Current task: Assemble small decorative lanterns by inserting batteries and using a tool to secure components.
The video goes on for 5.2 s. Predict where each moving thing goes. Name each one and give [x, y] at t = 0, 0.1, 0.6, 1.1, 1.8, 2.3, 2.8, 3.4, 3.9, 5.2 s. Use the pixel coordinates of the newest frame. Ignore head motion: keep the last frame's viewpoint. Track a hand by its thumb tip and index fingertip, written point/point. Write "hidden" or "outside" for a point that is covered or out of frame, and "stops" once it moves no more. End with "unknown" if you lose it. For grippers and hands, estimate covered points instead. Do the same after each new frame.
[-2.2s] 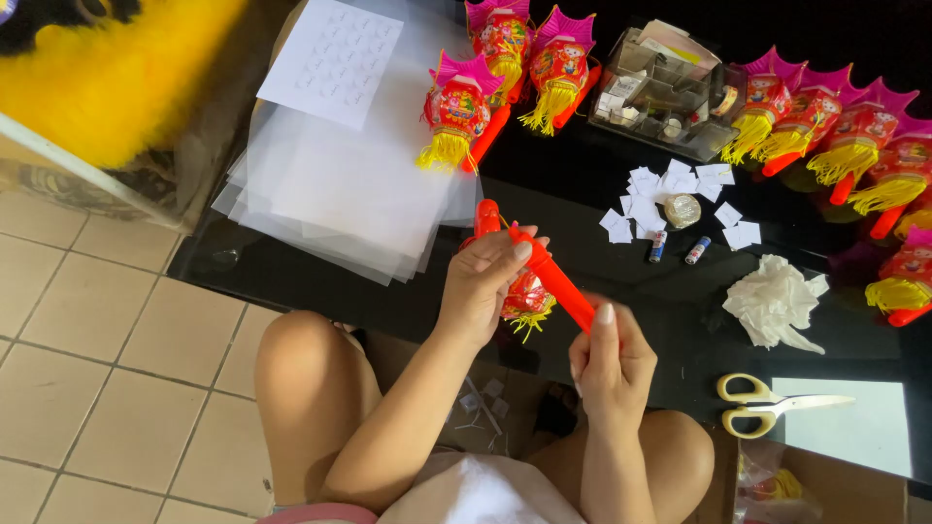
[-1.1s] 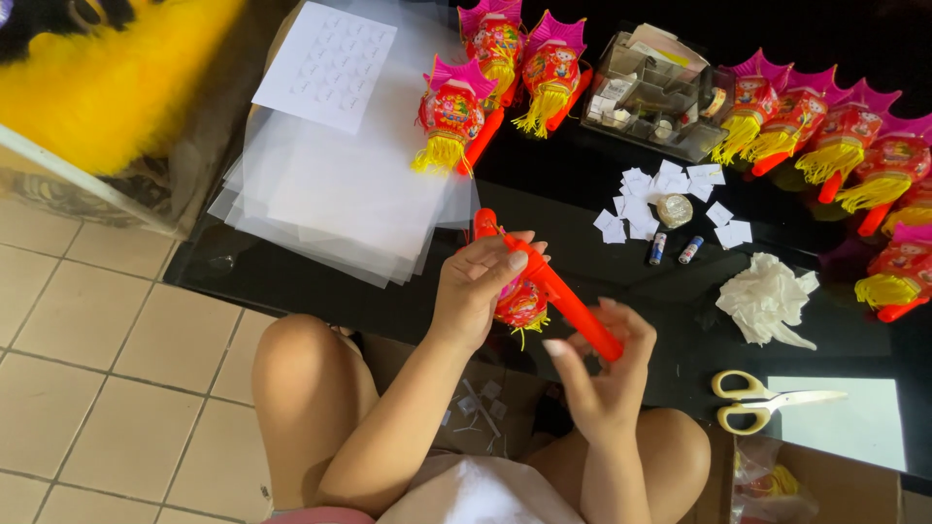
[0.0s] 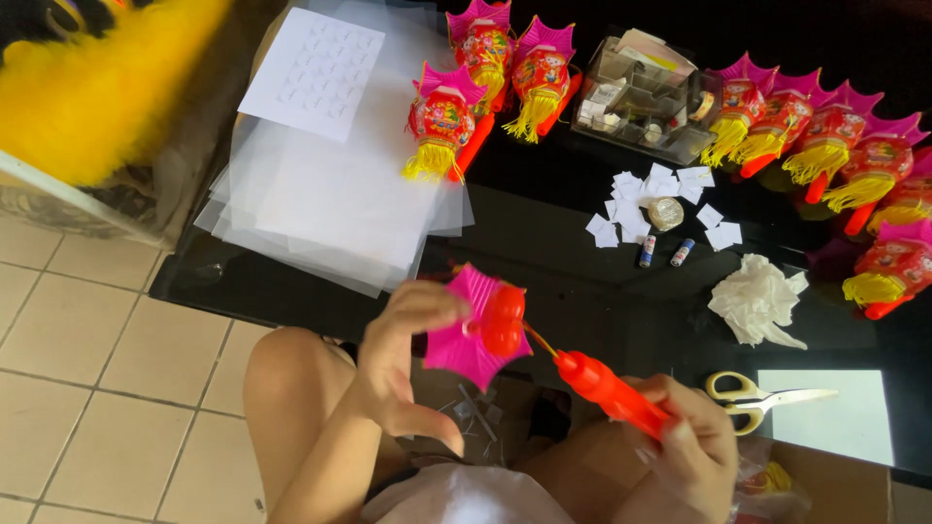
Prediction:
red lantern with pink roof and yellow tassel: [475, 332] [502, 361] [500, 234] [500, 155] stops
red plastic lantern handle: [617, 396] [617, 390] [580, 204] [536, 152] [546, 173] stops
red lantern with pink roof and yellow tassel: [893, 263] [893, 263] [893, 263] [893, 263] [915, 251] outside outside [534, 317] [526, 313] [570, 284]
red plastic lantern handle: [883, 309] [883, 309] [883, 309] [883, 309] [883, 309] [899, 262] outside hidden hidden hidden
crumpled white tissue: [757, 300] [757, 300] [757, 300] [757, 300] [757, 300] [757, 300] [757, 300] [757, 300] [795, 286] [594, 313]
left hand: [455, 451]/[452, 316] [477, 469]/[488, 288] [514, 233]/[473, 228] [537, 171]/[461, 140] [534, 290]/[511, 255] [531, 287]/[507, 253] [620, 383]/[615, 305] [515, 308]/[524, 273] [511, 299]/[517, 265] [544, 323]/[550, 276]
right hand: [681, 420]/[618, 423] [679, 420]/[626, 411] [588, 227]/[562, 232] [535, 171]/[554, 168] [884, 236]/outside [911, 245]/[921, 277] [906, 332]/outside [721, 253]/[769, 235] [825, 300]/[851, 275] [577, 336]/[590, 329]

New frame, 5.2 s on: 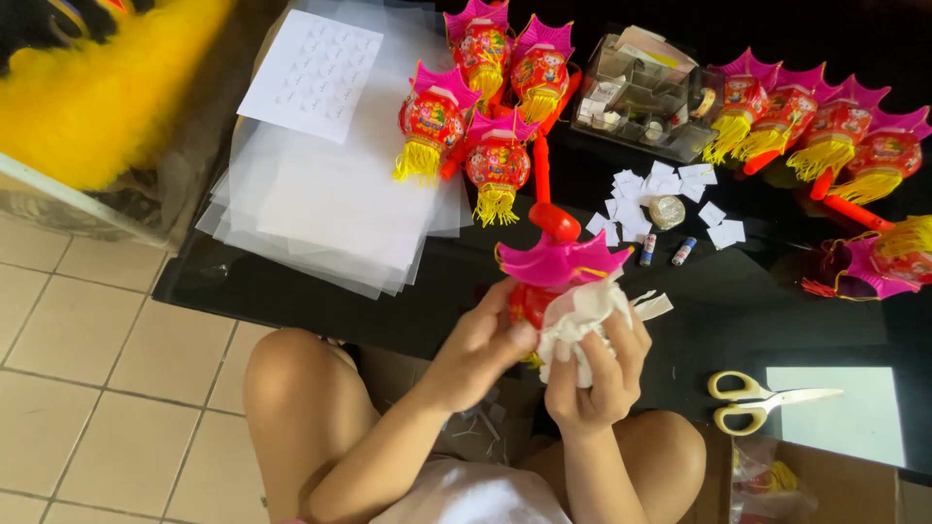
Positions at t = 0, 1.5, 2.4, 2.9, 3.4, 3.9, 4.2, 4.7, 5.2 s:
red lantern with pink roof and yellow tassel: [550, 291] [540, 344] [514, 327] [529, 353] [512, 316] [499, 300] [488, 278] [463, 267] [515, 331]
red plastic lantern handle: hidden hidden [590, 308] [564, 403] [534, 390] [559, 308] [550, 303] [529, 273] [586, 312]
crumpled white tissue: [585, 316] [592, 364] [564, 387] [593, 302] [583, 319] [571, 317] [539, 359] [617, 335] [595, 288]
left hand: [532, 327]/[541, 278] [532, 352]/[544, 312] [522, 356]/[526, 303] [534, 407]/[539, 336] [507, 325]/[498, 276] [504, 307]/[483, 258] [489, 290]/[463, 243] [450, 276]/[435, 229] [489, 338]/[513, 284]
right hand: [568, 339]/[580, 332] [563, 359]/[591, 332] [603, 352]/[591, 335] [628, 330]/[602, 319] [559, 360]/[574, 330] [566, 338]/[585, 300] [525, 354]/[556, 324] [611, 350]/[635, 332] [575, 337]/[586, 301]

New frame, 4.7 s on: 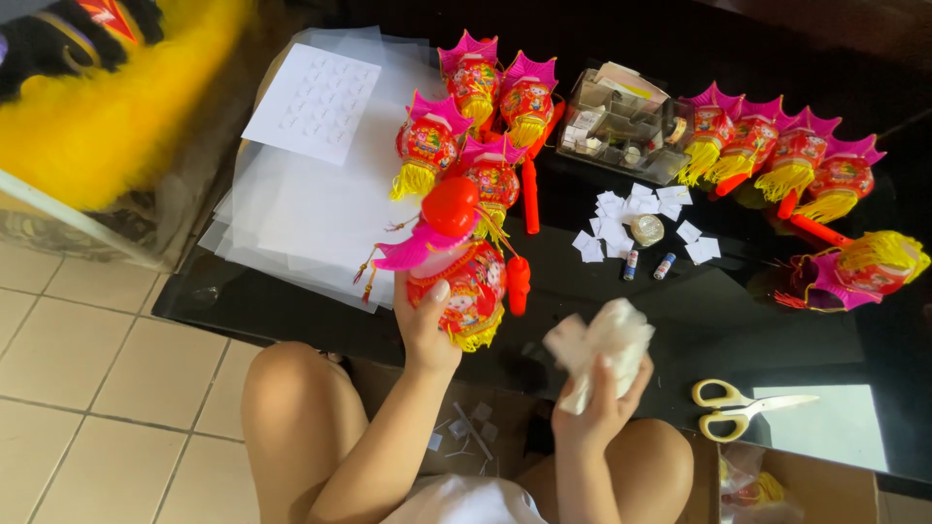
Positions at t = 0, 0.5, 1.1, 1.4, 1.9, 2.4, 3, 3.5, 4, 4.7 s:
red lantern with pink roof and yellow tassel: [457, 281] [512, 339] [480, 296] [468, 293] [489, 301] [462, 303] [478, 289] stops
red plastic lantern handle: [518, 285] [573, 319] [536, 307] [523, 311] [530, 324] [560, 317] [544, 333] [554, 332] [549, 325] [547, 317]
crumpled white tissue: [601, 346] [582, 300] [558, 376] [694, 332] [722, 332] stops
left hand: [446, 288]/[430, 246] [483, 343]/[504, 293] [438, 282]/[487, 252] [428, 260]/[459, 244] [461, 266]/[482, 266] [483, 286]/[432, 263] [535, 301]/[547, 286] [548, 298]/[553, 294] [529, 290]/[531, 285] [528, 283]/[530, 270]
right hand: [596, 359]/[618, 342] [562, 344]/[572, 312] [559, 376]/[573, 350] [679, 333]/[711, 317] [518, 363]/[522, 318] [575, 322]/[545, 310] [556, 345]/[530, 338] [554, 351]/[560, 335] [558, 348]/[554, 354] [571, 347]/[561, 331]

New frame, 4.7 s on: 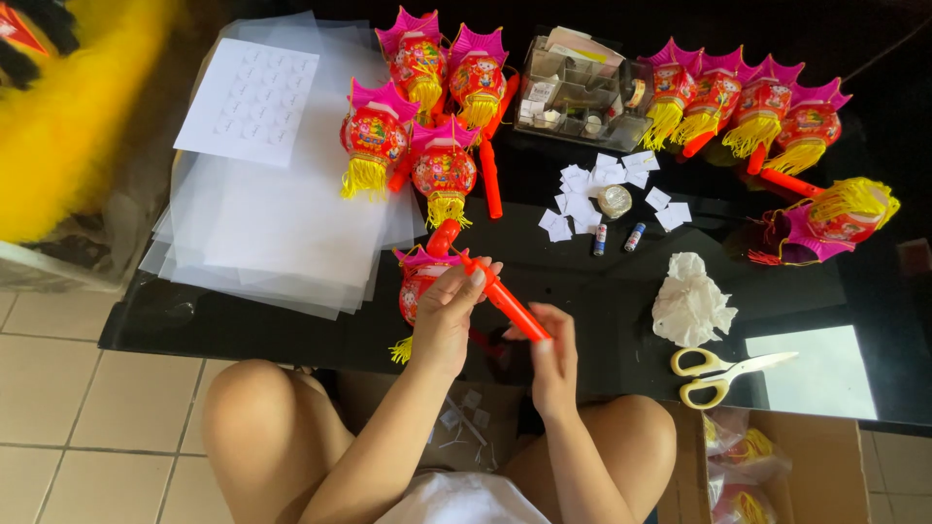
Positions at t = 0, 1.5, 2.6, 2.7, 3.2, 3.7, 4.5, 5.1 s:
red plastic lantern handle: [511, 306] [544, 308] [492, 325] [492, 330] [492, 326] [494, 322] [495, 319] [503, 338]
blue and white battery: [600, 239] [600, 239] [604, 238] [602, 238] [624, 227] [592, 259] hidden hidden
left hand: [485, 274]/[488, 259] [461, 272]/[460, 270] [504, 338]/[468, 325] [503, 340]/[468, 329] [501, 340]/[467, 330] [503, 338]/[467, 328] [504, 336]/[468, 327] [507, 350]/[475, 346]
right hand: [539, 333]/[529, 317] [553, 330]/[551, 319] [594, 252]/[604, 233] [598, 252]/[606, 233] [628, 248]/[627, 218] [588, 279]/[589, 226] [534, 308]/[525, 271] [632, 242]/[643, 226]

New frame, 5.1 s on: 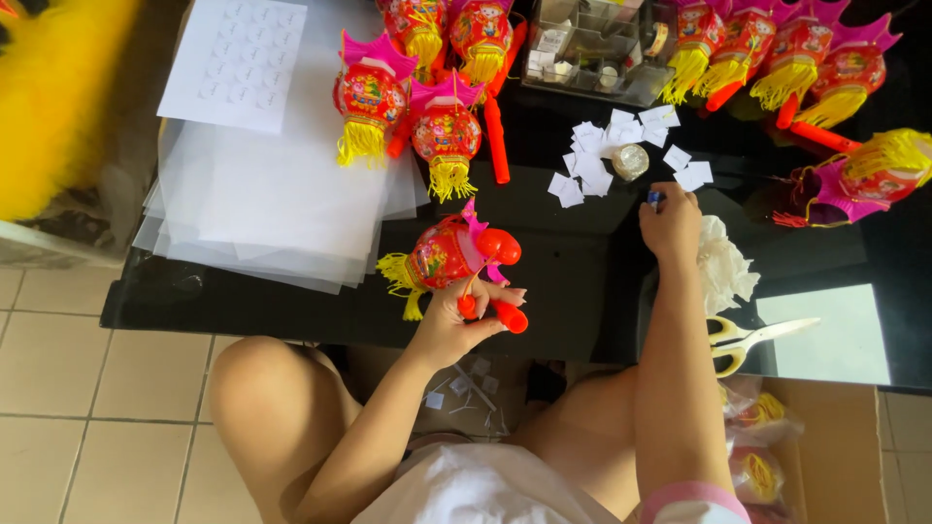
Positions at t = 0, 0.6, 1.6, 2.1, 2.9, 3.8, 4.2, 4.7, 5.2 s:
red plastic lantern handle: [508, 313] [504, 308] [506, 313] [506, 312] [508, 312] [532, 279] [502, 301] [509, 297] [511, 300]
blue and white battery: [655, 198] [597, 237] [573, 285] [554, 311] [542, 319] [528, 243] [481, 277] hidden hidden
left hand: [513, 325]/[479, 322] [510, 321]/[477, 318] [514, 323]/[479, 322] [514, 323]/[478, 319] [520, 328]/[488, 323] [482, 262]/[499, 260] [460, 242]/[480, 242] [482, 249]/[491, 239] [487, 264]/[487, 237]
right hand: [645, 206]/[657, 189] [600, 245]/[620, 208] [583, 293]/[578, 275] [552, 325]/[574, 296] [537, 321]/[532, 316] [530, 308]/[520, 279] [523, 320]/[501, 300] [512, 310]/[511, 287] [533, 310]/[509, 305]

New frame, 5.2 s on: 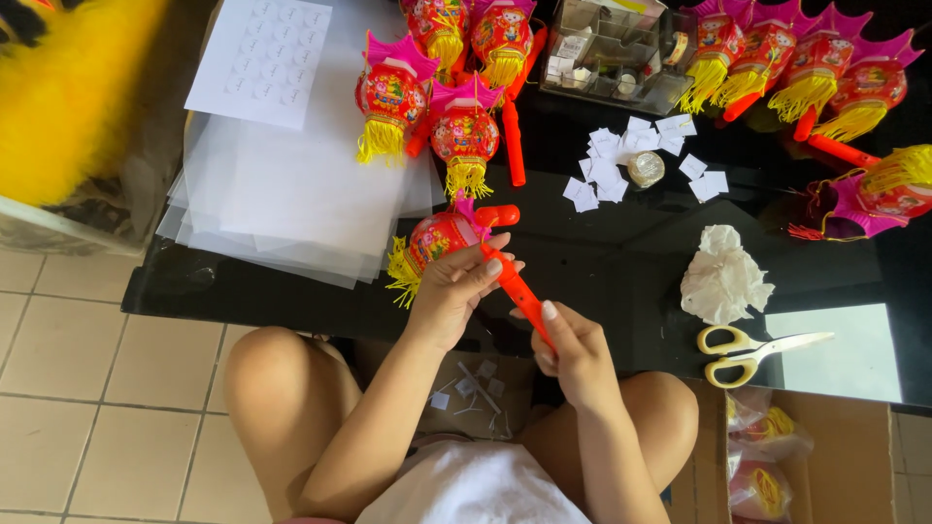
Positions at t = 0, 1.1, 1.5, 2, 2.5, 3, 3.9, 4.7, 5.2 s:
red lantern with pink roof and yellow tassel: [437, 242] [437, 242] [437, 242] [437, 242] [437, 242] [437, 242] [459, 242] [454, 251] [466, 258]
red plastic lantern handle: [524, 298] [514, 304] [516, 305] [518, 309] [517, 310] [532, 309] [568, 243] [570, 246] [566, 259]
left hand: [502, 262]/[503, 235] [498, 270]/[500, 244] [506, 276]/[508, 246] [503, 275]/[506, 248] [501, 275]/[502, 249] [511, 288]/[512, 264] [480, 283]/[459, 220] [413, 233]/[462, 225] [427, 246]/[459, 221]
right hand: [546, 309]/[521, 304] [524, 324]/[528, 283] [538, 322]/[524, 308] [517, 327]/[537, 292] [495, 332]/[527, 303] [546, 313]/[520, 302] [576, 234]/[553, 236] [580, 244]/[551, 234] [576, 251]/[547, 261]

